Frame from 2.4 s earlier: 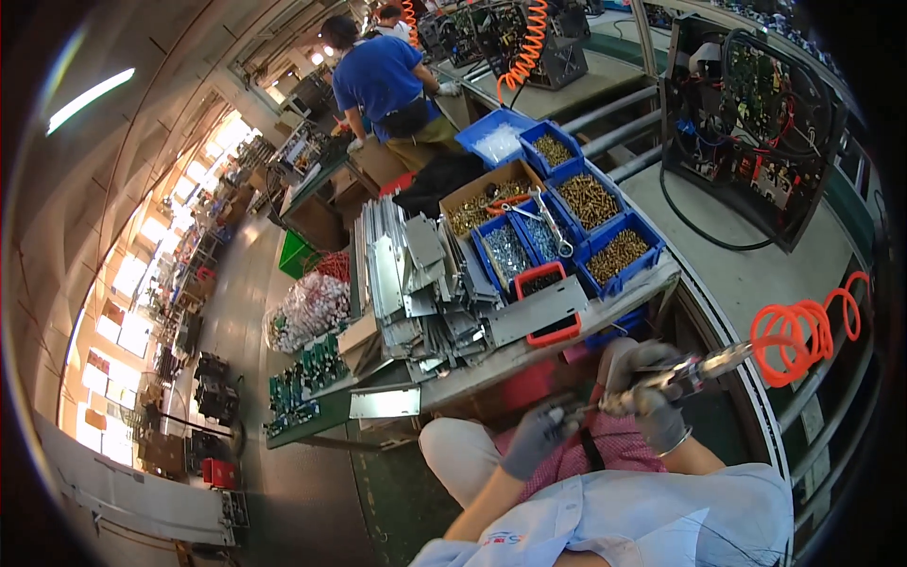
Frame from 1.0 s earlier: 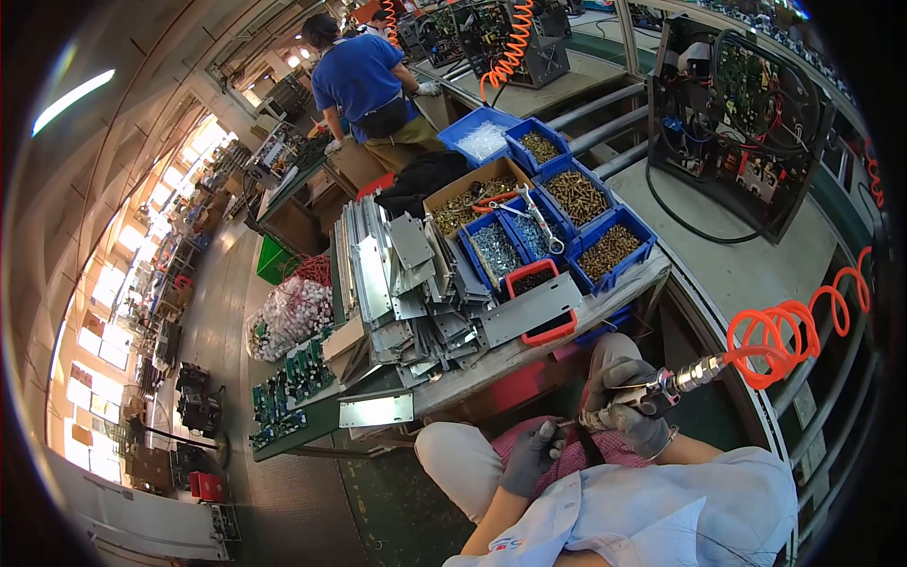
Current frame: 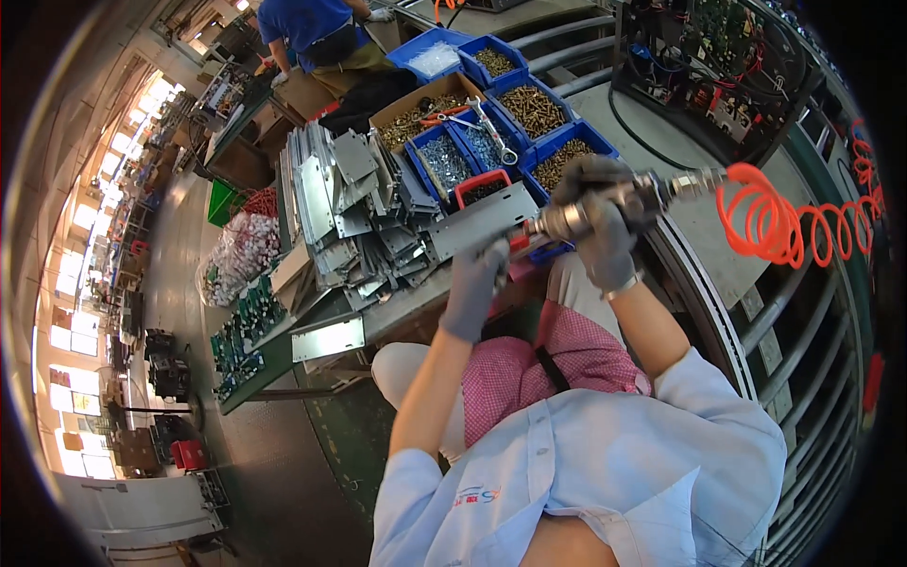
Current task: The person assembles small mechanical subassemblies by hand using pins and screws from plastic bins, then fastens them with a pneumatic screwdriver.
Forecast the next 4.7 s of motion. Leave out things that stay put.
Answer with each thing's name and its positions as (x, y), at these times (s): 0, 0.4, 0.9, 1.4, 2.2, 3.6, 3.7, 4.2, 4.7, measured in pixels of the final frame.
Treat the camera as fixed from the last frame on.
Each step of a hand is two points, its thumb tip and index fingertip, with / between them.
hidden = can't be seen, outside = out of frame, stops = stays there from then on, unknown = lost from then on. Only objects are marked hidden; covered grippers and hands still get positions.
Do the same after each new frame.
pneumatic screwdriver with orange coiled hose: (607, 210) (561, 154) (516, 113) (532, 117) (639, 243) (562, 136) (537, 127) (554, 130) (641, 233)
left hand: (504, 247)/(515, 238) (512, 209)/(519, 202) (489, 201)/(496, 203) (488, 216)/(505, 197) (499, 250)/(512, 251) (514, 215)/(518, 206) (512, 214)/(516, 203) (497, 222)/(505, 204) (505, 270)/(517, 269)
right hand: (594, 198)/(582, 163) (540, 152)/(532, 135) (494, 133)/(495, 126) (502, 132)/(496, 121) (623, 247)/(624, 201) (537, 146)/(532, 137) (511, 144)/(511, 139) (525, 153)/(526, 144) (602, 235)/(620, 199)

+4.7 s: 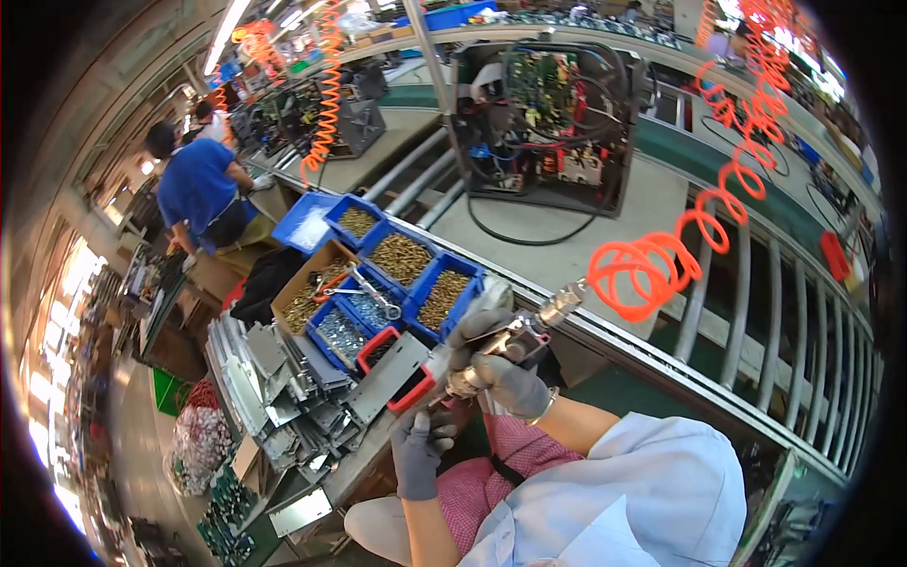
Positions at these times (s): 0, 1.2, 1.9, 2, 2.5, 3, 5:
pneumatic screwdriver with orange coiled hose: (505, 350) (491, 404) (478, 396) (476, 387) (437, 308) (407, 317) (351, 312)
rectangular metal plate with holes: (388, 377) (388, 377) (388, 377) (388, 377) (396, 370) (390, 376) (413, 364)
left hand: (419, 414)/(432, 407) (407, 423)/(414, 406) (401, 411)/(407, 394) (396, 413)/(400, 395) (402, 372)/(401, 363) (370, 401)/(379, 400) (358, 330)/(345, 311)
right hand: (473, 367)/(474, 333) (474, 413)/(465, 369) (466, 402)/(461, 359) (464, 388)/(455, 350) (423, 299)/(413, 285) (391, 317)/(381, 309) (358, 342)/(359, 322)

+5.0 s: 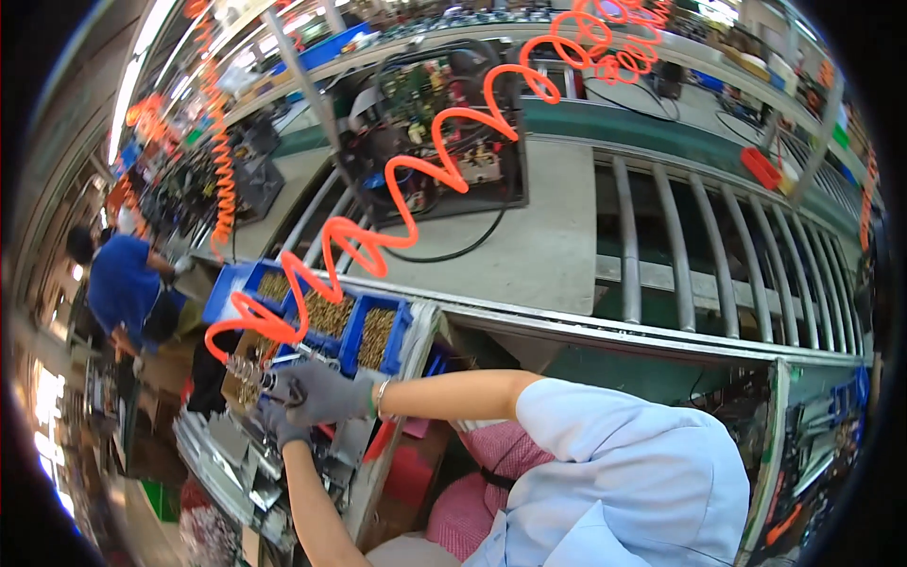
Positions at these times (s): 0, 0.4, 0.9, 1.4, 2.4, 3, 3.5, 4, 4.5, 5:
pneumatic screwdriver with orange coiled hose: (275, 386) (271, 402) (288, 432) (436, 480) (457, 456) (453, 440) (457, 409) (461, 402) (423, 393) (336, 383)
rectangular metal plate with holes: (340, 447) (340, 447) (340, 447) (340, 447) (340, 447) (340, 447) (340, 447) (340, 447) (340, 447) (304, 479)
left hand: (298, 395)/(280, 379) (274, 392)/(266, 383) (286, 483)/(292, 473) (393, 500)/(390, 484) (395, 499)/(403, 482) (395, 501)/(402, 486) (414, 484)/(394, 475) (417, 485)/(407, 476) (381, 471)/(373, 465) (360, 448)/(328, 442)
right hand: (292, 413)/(286, 394) (285, 427)/(266, 404) (298, 446)/(284, 426) (415, 493)/(399, 481) (435, 491)/(412, 470) (423, 479)/(409, 452) (435, 445)/(415, 406) (437, 438)/(416, 404) (394, 410)/(383, 404) (322, 392)/(309, 379)

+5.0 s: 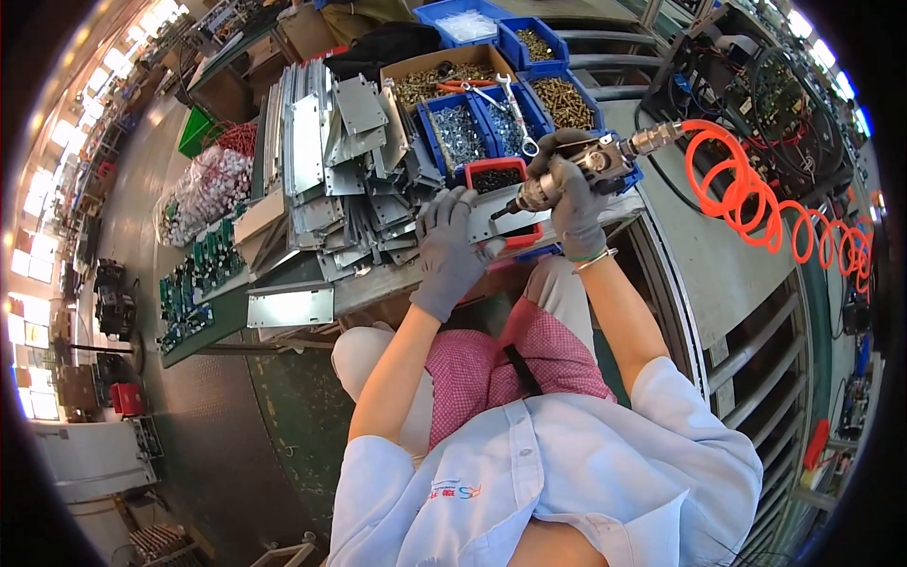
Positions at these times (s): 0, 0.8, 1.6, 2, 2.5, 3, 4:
pneumatic screwdriver with orange coiled hose: (578, 172) (480, 159) (652, 274) (691, 340) (705, 340) (673, 329) (690, 347)
rectangular metal plate with holes: (496, 211) (534, 202) (517, 209) (313, 120) (327, 128) stops
rectangular metal plate with holes: (291, 308) (291, 308) (291, 308) (291, 308) (291, 308) (305, 299) (504, 198)
left hand: (492, 234)/(472, 200) (496, 242)/(470, 204) (470, 214)/(470, 206) (325, 115)/(322, 115) (294, 233)/(282, 202) (278, 321)/(286, 280) (482, 218)/(489, 197)
right hand: (556, 163)/(557, 141) (445, 188)/(439, 166) (569, 281)/(576, 245) (666, 339)/(690, 298) (689, 330)/(693, 293) (659, 325)/(668, 279) (668, 346)/(681, 302)

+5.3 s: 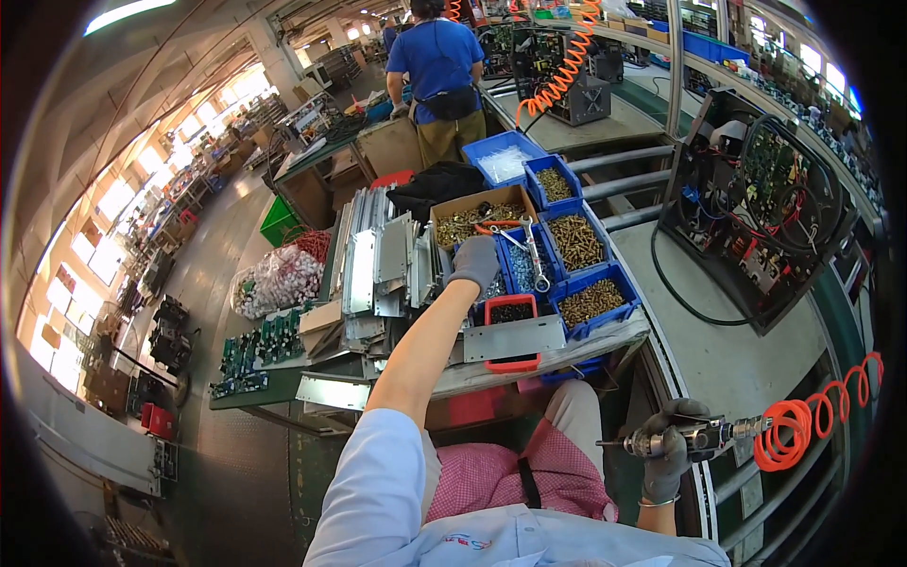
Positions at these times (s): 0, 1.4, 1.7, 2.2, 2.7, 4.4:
pneumatic screwdriver with orange coiled hose: (682, 441) (625, 284) (606, 277) (586, 251) (561, 242) (608, 268)
left hand: (489, 256)/(487, 253) (528, 305)/(535, 320) (544, 314)/(547, 325) (514, 308)/(530, 306) (518, 312)/(529, 303) (516, 301)/(524, 312)
right hand: (670, 432)/(690, 403) (623, 268)/(625, 248) (593, 269)/(596, 253) (564, 256)/(565, 247) (538, 255)/(541, 242) (601, 259)/(601, 242)

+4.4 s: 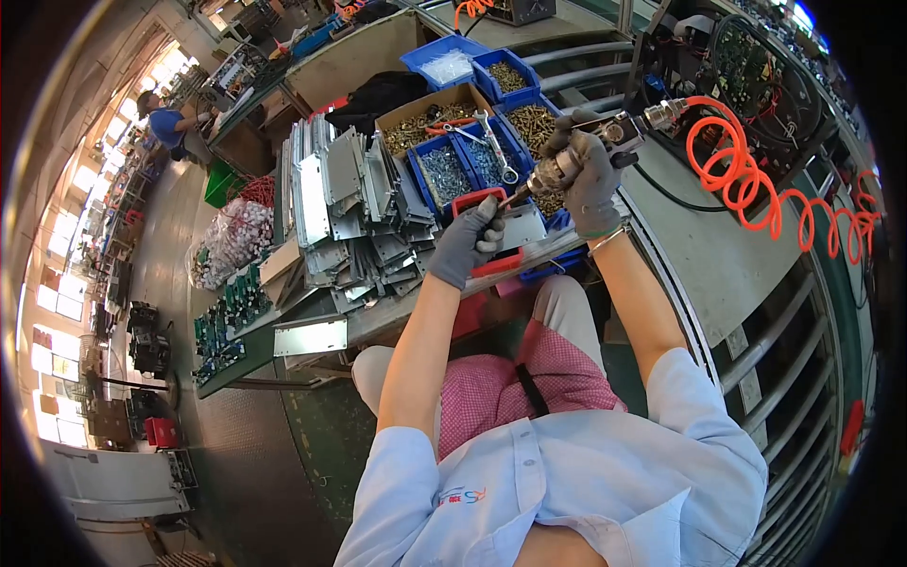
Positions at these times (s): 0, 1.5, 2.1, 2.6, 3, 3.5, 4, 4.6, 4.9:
pneumatic screwdriver with orange coiled hose: (590, 147) (574, 160) (609, 286) (592, 286) (602, 288) (610, 230) (562, 187) (468, 174) (424, 157)
rectangular metal plate with holes: (502, 234) (489, 237) (484, 235) (484, 235) (484, 235) (484, 235) (486, 234) (484, 232) (475, 233)
left hand: (487, 198)/(497, 209) (496, 217)/(508, 210) (498, 305)/(516, 306) (483, 313)/(497, 306) (486, 310)/(505, 310) (502, 263)/(504, 248) (439, 252)/(432, 246) (469, 250)/(471, 267) (471, 250)/(471, 268)
right hand: (580, 138)/(577, 120) (542, 164)/(538, 148) (587, 285)/(595, 239) (570, 286)/(575, 242) (586, 285)/(592, 243) (605, 215)/(599, 185) (540, 180)/(538, 166) (447, 170)/(442, 158) (402, 177)/(398, 164)

